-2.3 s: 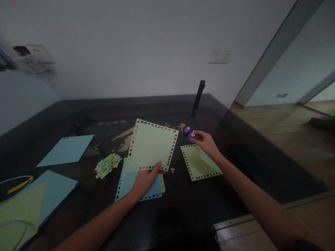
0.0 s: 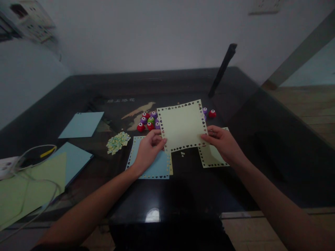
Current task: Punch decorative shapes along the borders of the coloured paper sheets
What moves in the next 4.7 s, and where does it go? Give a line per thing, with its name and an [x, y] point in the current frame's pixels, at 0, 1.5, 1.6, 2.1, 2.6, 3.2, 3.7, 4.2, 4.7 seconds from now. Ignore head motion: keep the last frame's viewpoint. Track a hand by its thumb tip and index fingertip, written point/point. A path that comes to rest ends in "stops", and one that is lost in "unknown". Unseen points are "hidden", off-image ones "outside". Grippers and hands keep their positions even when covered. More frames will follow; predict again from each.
green paper sheet with punched border: [183, 125] [218, 147] [219, 148] [219, 147] [218, 147] [216, 147] [219, 143] stops
left hand: [168, 140]/[165, 134] [204, 156]/[206, 146] [203, 155]/[205, 146] [203, 154]/[206, 145] [203, 154]/[205, 145] [203, 154]/[205, 144] [188, 142]/[193, 136] [143, 140]/[146, 135] [146, 150]/[145, 137]
right hand: [200, 134]/[201, 133] [238, 152]/[238, 144] [238, 152]/[238, 144] [238, 152]/[238, 145] [237, 151]/[237, 143] [237, 151]/[231, 147] [247, 151]/[243, 149] [195, 144]/[191, 137] [164, 149]/[167, 137]

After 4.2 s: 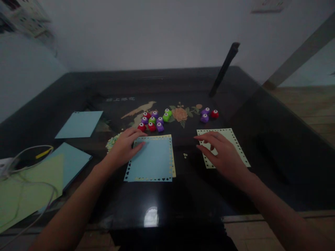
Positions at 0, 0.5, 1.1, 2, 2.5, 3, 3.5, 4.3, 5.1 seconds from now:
blue paper sheet with punched border: [151, 158] [151, 159] [151, 159] [151, 156] [157, 148] [182, 139] [181, 138] [182, 140] [185, 142]
left hand: [145, 142]/[147, 136] [147, 152]/[146, 138] [148, 151]/[147, 137] [142, 139]/[141, 135] [142, 135]/[141, 132] [163, 154]/[158, 164] [162, 155]/[159, 163] [162, 155]/[159, 164] [163, 157]/[160, 167]
right hand: [199, 146]/[194, 139] [166, 150]/[169, 138] [169, 148]/[170, 138] [167, 146]/[171, 140] [173, 146]/[174, 151] [195, 149]/[194, 152] [194, 151]/[193, 156] [193, 154]/[194, 161] [191, 160]/[192, 160]

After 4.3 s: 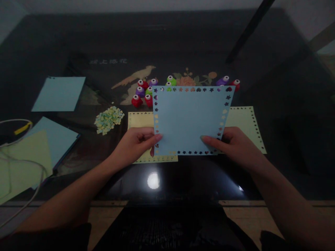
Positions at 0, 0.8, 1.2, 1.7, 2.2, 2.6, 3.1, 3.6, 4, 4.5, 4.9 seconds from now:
blue paper sheet with punched border: [190, 121] [193, 124] [192, 130] [199, 122] [210, 114] [213, 113] [216, 107] [251, 87] [240, 91] [233, 94] [231, 95]
purple craft punch: [154, 83] [154, 83] [154, 83] [154, 83] [154, 83] [154, 82] [153, 66] [185, 135] stops
left hand: [162, 138]/[158, 149] [163, 140]/[159, 151] [163, 139]/[156, 152] [152, 119]/[155, 129] [138, 85]/[140, 79] [154, 84]/[152, 81] [158, 70]/[154, 67] [194, 140]/[193, 128] [187, 137]/[187, 127] [188, 143]/[185, 129] [191, 143]/[186, 129]
right hand: [202, 139]/[202, 146] [198, 145]/[199, 145] [199, 143]/[195, 139] [200, 136]/[198, 130] [210, 131]/[205, 126] [213, 130]/[207, 126] [214, 129]/[210, 129] [228, 120]/[227, 110] [219, 122]/[221, 123] [213, 126]/[217, 124] [212, 129]/[218, 126]

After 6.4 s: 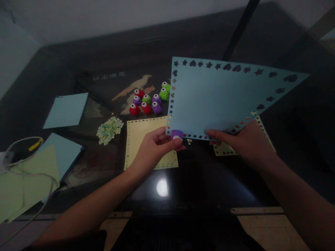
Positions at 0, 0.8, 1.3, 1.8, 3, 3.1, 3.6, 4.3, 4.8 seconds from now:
right hand: [206, 131]/[210, 136] [206, 131]/[211, 135] [206, 132]/[210, 133] [206, 132]/[214, 137] [206, 133]/[213, 131] [207, 132]/[212, 127] [207, 131]/[210, 127] [207, 132]/[211, 127] [209, 132]/[214, 132]

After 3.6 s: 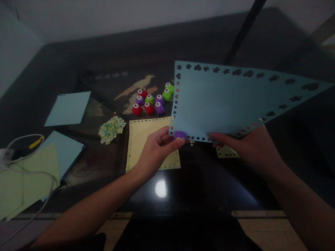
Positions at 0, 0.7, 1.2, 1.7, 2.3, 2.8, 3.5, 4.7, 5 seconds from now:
blue paper sheet with punched border: [223, 103] [225, 101] [225, 105] [223, 105] [251, 89] [254, 86] [251, 83] [326, 77] [329, 78]
purple craft punch: [180, 136] [181, 137] [182, 136] [185, 140] [186, 144] [187, 149] [184, 141] [205, 84] [209, 85]
left hand: [186, 140]/[184, 134] [186, 140]/[185, 134] [188, 139]/[187, 133] [193, 146]/[191, 135] [192, 154]/[190, 130] [186, 152]/[196, 140] [187, 142]/[188, 134] [205, 89]/[206, 83] [210, 88]/[210, 84]
right hand: [211, 133]/[214, 129] [211, 134]/[215, 129] [212, 134]/[217, 134] [215, 133]/[219, 128] [226, 127]/[234, 125] [226, 126]/[237, 129] [234, 118]/[236, 116] [312, 104]/[299, 109] [314, 104]/[300, 111]

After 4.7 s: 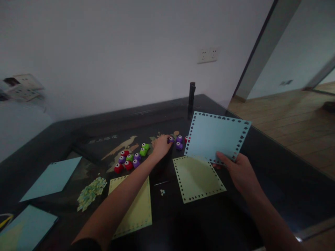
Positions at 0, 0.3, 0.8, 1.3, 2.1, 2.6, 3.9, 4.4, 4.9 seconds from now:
blue paper sheet with punched border: [215, 139] [216, 139] [211, 140] [202, 146] [190, 160] [197, 172] [196, 176] stops
left hand: [171, 143]/[172, 139] [174, 142]/[174, 139] [176, 141]/[178, 138] [177, 145]/[179, 150] [173, 168]/[170, 159] [182, 181]/[185, 177] [182, 183]/[184, 174] [125, 180]/[130, 175] [114, 183]/[117, 175]
right hand: [215, 153]/[216, 155] [215, 153]/[216, 156] [213, 155]/[214, 158] [206, 160]/[208, 166] [206, 160]/[207, 154] [211, 167]/[213, 169] [210, 163]/[210, 160] [209, 156]/[209, 156] [165, 164]/[164, 163]

